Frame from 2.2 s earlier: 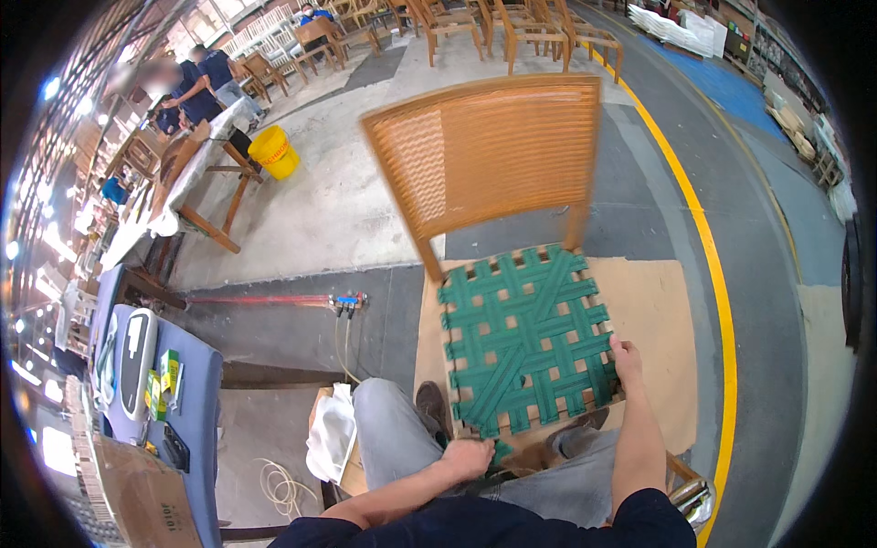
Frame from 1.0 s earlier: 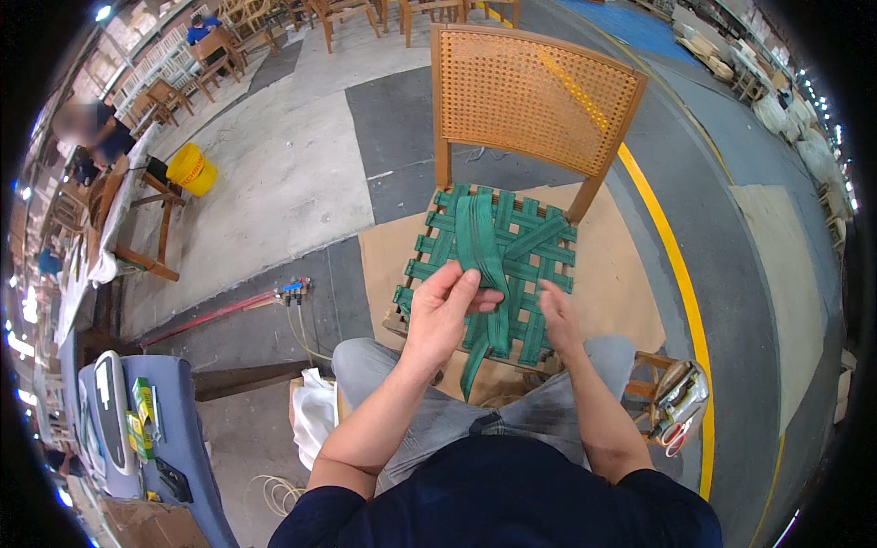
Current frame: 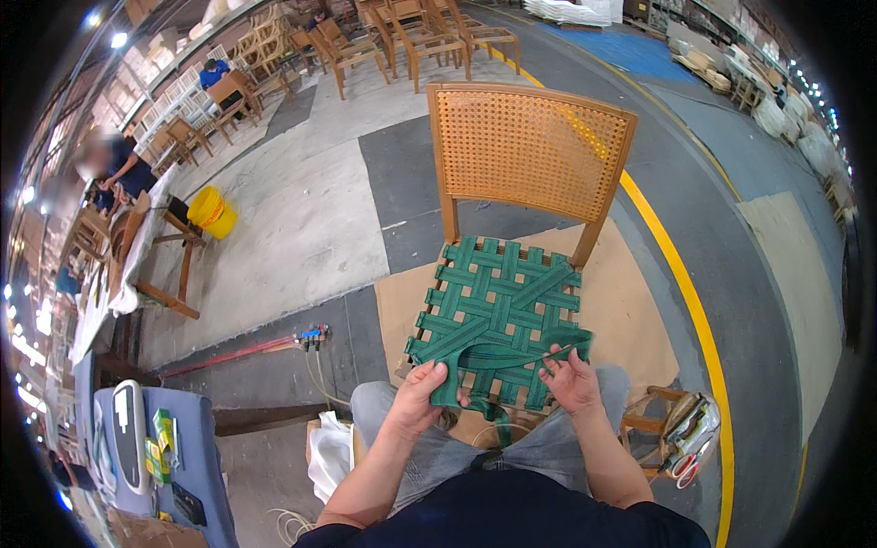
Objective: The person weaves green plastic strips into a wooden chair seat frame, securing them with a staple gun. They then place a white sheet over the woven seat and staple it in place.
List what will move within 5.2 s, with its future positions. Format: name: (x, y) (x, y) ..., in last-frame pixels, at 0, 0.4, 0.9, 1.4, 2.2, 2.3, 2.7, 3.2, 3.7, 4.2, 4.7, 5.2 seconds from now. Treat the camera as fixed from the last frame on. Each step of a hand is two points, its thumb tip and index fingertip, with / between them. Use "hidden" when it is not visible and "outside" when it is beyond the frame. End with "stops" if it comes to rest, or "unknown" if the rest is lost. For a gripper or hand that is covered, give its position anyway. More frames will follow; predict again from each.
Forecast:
long green webbing strap: (500, 356) (521, 391) (502, 393) (519, 362) (498, 334) (493, 325) (496, 320) (498, 339) (497, 317) (484, 314) (493, 311) (494, 305)
left hand: (447, 363)/(464, 369) (517, 421)/(514, 423) (488, 336)/(508, 342) (505, 332)/(509, 334) (497, 315)/(492, 318) (491, 302)/(487, 312) (487, 314)/(486, 323) (473, 276)/(468, 281) (477, 286)/(482, 287) (469, 293)/(469, 300) (479, 292)/(478, 289) (454, 282)/(454, 280)
right hand: (574, 348)/(561, 346) (528, 359)/(511, 367) (509, 423)/(506, 430) (533, 380)/(533, 385) (498, 327)/(497, 332) (503, 315)/(497, 323) (512, 305)/(501, 316) (508, 378)/(510, 364) (495, 290)/(490, 281) (484, 290)/(483, 284) (490, 284)/(489, 281) (483, 272)/(484, 273)

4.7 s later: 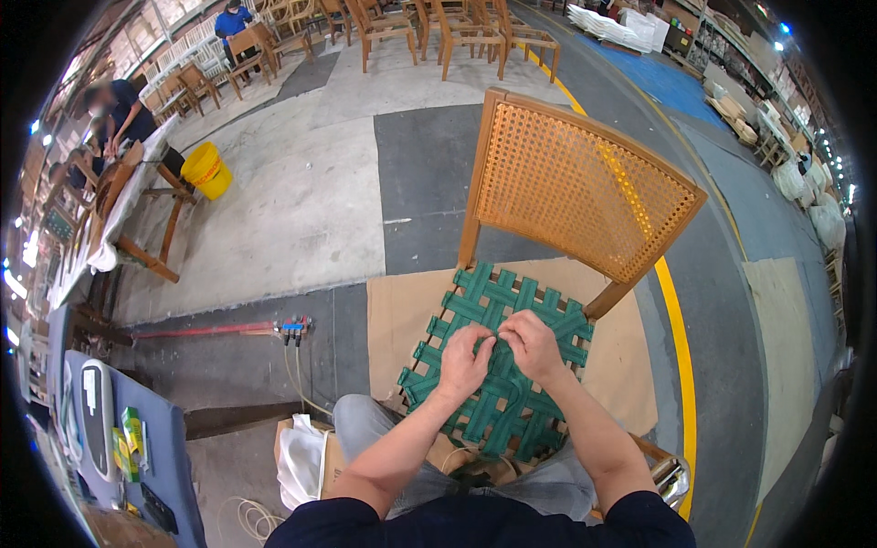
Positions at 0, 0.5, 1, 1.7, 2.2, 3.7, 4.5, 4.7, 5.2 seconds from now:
long green webbing strap: (502, 362) (497, 347) (494, 340) (488, 372) (480, 369) (519, 368) stops
gray pneumatic staple gun: (669, 478) (669, 478) (669, 478) (669, 478) (663, 499) (497, 282) (490, 280) (493, 284) (499, 285)
left hand: (490, 338)/(488, 333) (460, 312)/(458, 308) (470, 300)/(467, 282) (470, 307)/(469, 285) (472, 299)/(471, 279) (479, 303)/(476, 282) (478, 307)/(478, 298) stops
right hand: (504, 333)/(504, 330) (491, 305)/(492, 305) (478, 275)/(477, 277) (546, 323)/(549, 318) (662, 497)/(670, 500) (480, 271)/(489, 276) stops

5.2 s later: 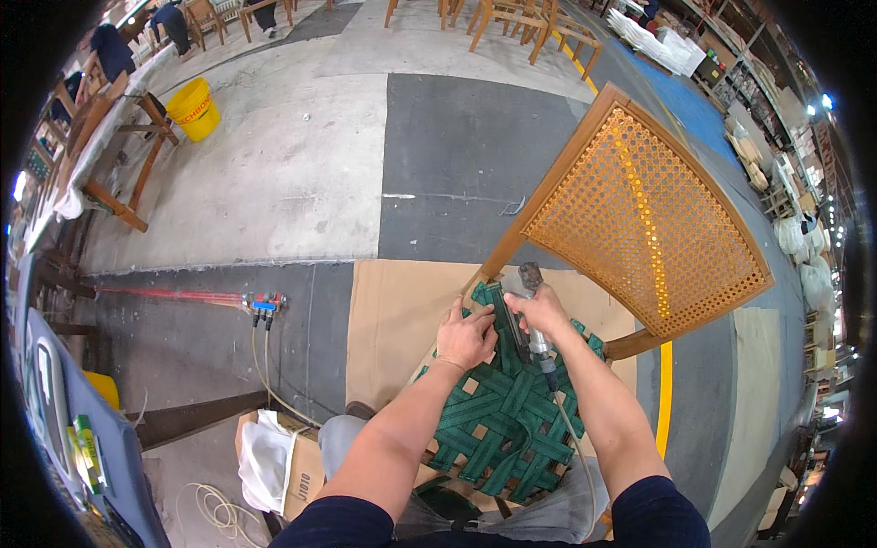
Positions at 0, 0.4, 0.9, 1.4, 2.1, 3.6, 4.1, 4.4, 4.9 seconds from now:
wooden chair with cane back and green woven seat: (529, 342) (529, 342) (529, 342) (515, 318) (536, 320) (523, 308) (527, 313) stops
long green webbing strap: (518, 389) (509, 388) (475, 395) (475, 395) (475, 395) (494, 412) (485, 419) (485, 413) (468, 412)
gray pneumatic staple gun: (528, 314) (600, 369) (638, 534) (637, 511) (632, 531) stops
left hand: (491, 329)/(493, 316) (485, 322)/(487, 310) (464, 331)/(466, 319) (443, 431)/(432, 436) (441, 393)/(417, 376) (453, 402)/(435, 401) (452, 404)/(435, 404) (471, 425)/(455, 419) (486, 470)/(456, 475)
right hand: (505, 295)/(513, 301) (585, 355)/(587, 352) (654, 518)/(645, 520) (649, 507)/(645, 505) (659, 495)/(663, 489) (498, 475)/(487, 487) (481, 479)/(474, 493) (477, 470)/(474, 483) (458, 473)/(455, 478)

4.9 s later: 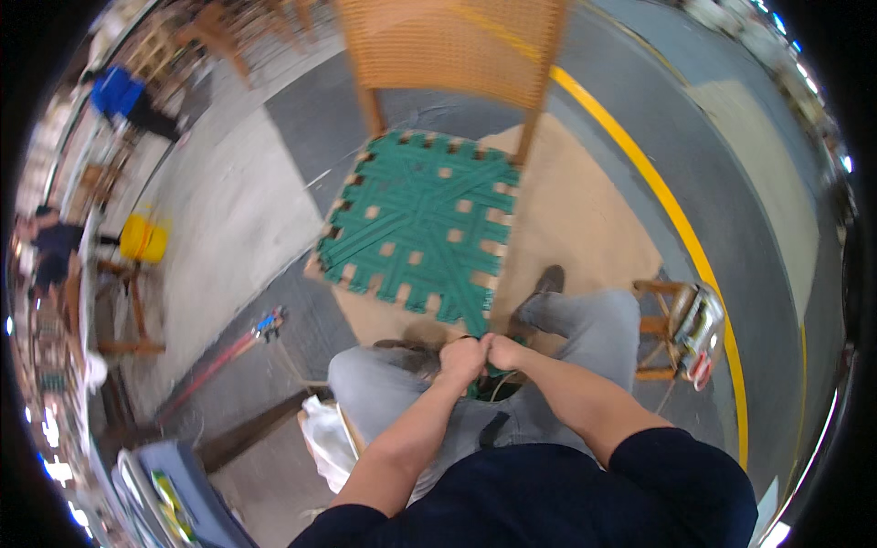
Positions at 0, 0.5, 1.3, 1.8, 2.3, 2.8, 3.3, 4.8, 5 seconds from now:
long green webbing strap: (463, 301) (438, 307) (477, 295) (480, 287) (478, 282) (476, 279) (471, 282) (461, 298) (453, 297)
gray pneumatic staple gun: (699, 323) (701, 306) (605, 313) (512, 317) (503, 318) (500, 322) (504, 319) (492, 325) (502, 316)
left hand: (491, 335)/(474, 357) (472, 338)/(455, 358) (497, 336)/(487, 346) (496, 333)/(485, 349) (497, 335)/(488, 350) (496, 334)/(488, 348) (493, 333)/(487, 346) (453, 271)/(462, 279) (447, 274)/(456, 278)
right hand: (476, 355)/(478, 363) (672, 294)/(676, 295) (716, 265)/(719, 254) (494, 309)/(500, 309) (483, 313)/(491, 312) (477, 319)/(487, 320) (484, 313)/(494, 311) (470, 322)/(480, 319) (486, 309)/(494, 311)

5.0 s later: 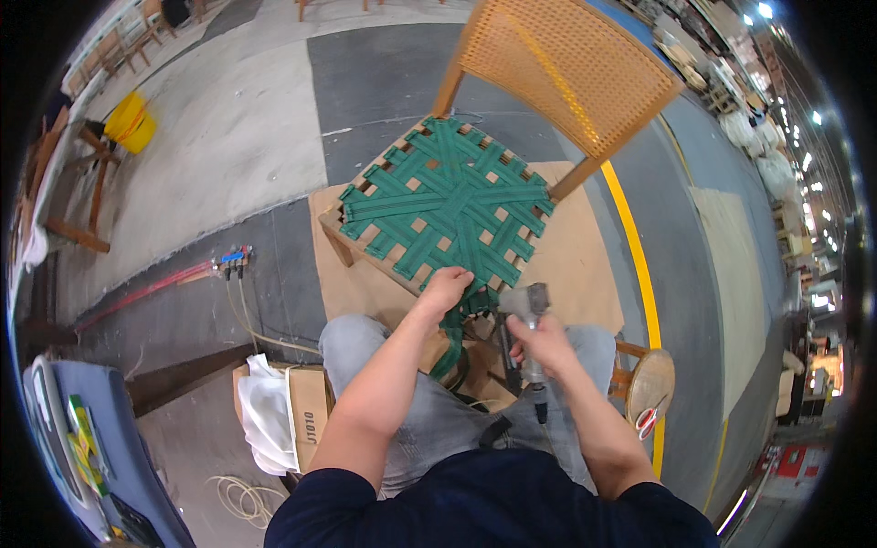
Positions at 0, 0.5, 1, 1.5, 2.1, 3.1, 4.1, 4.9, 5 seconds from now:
long green webbing strap: (463, 297) (470, 296) (551, 335) stops
gray pneumatic staple gun: (523, 329) (648, 372) (567, 328) (638, 284) (631, 305) (586, 300) (587, 311) (590, 337) (587, 333)
silver strip of staples: hidden hidden (98, 468) (98, 468) (106, 443) (598, 320) (605, 307) hidden hidden
left hand: (474, 274)/(478, 280) (455, 289)/(451, 276) (548, 356)/(569, 351) (227, 376)/(215, 366) (118, 456)/(116, 466) (547, 342)/(534, 348) (573, 382)/(547, 368) (594, 355)/(573, 328) (590, 348)/(574, 331)
right hand: (512, 318)/(512, 322) (667, 360)/(653, 362) (602, 289)/(558, 297) (658, 247)/(629, 243) (647, 258)/(621, 256) (633, 277)/(586, 268) (631, 293)/(592, 273) (622, 336)/(566, 308) (620, 334)/(569, 308)

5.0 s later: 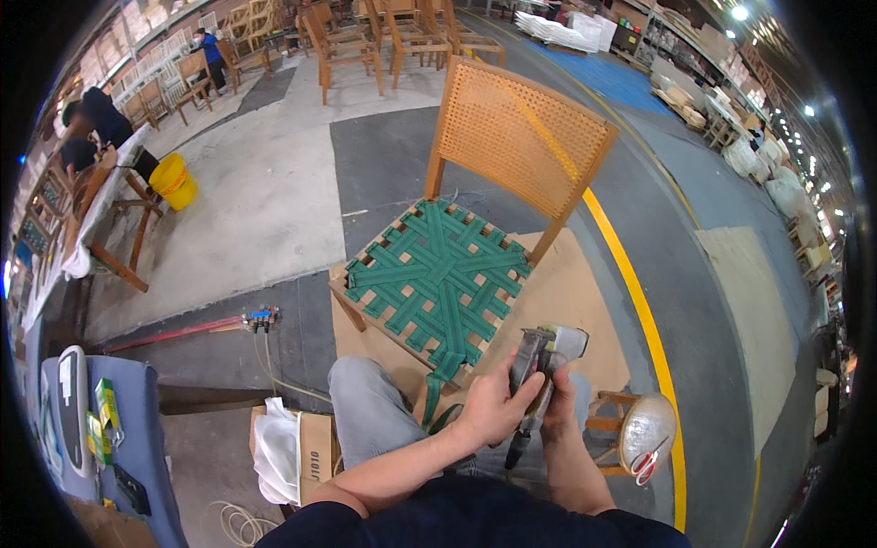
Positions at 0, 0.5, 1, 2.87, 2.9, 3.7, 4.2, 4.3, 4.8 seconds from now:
gray pneumatic staple gun: (541, 370) (541, 355) (479, 356) (657, 419) stops
scissors with red and white handles: (647, 462) (647, 462) (647, 462) hidden hidden (639, 482) (530, 377) (510, 374) (484, 369)
left hand: (536, 380)/(526, 368) (453, 377)/(423, 368) (454, 333)/(457, 344) (440, 389)/(444, 395) (440, 390)/(444, 396) (435, 351)/(447, 356) (454, 331)/(458, 340) (455, 332)/(459, 342) (457, 344)/(463, 351)
right hand: (569, 367)/(527, 350) (574, 357)/(563, 346) (494, 362)/(498, 361) (661, 417)/(648, 420) (661, 416)/(648, 420) (641, 476)/(649, 468) (529, 394)/(537, 367) (508, 387)/(511, 361) (485, 378)/(480, 362)

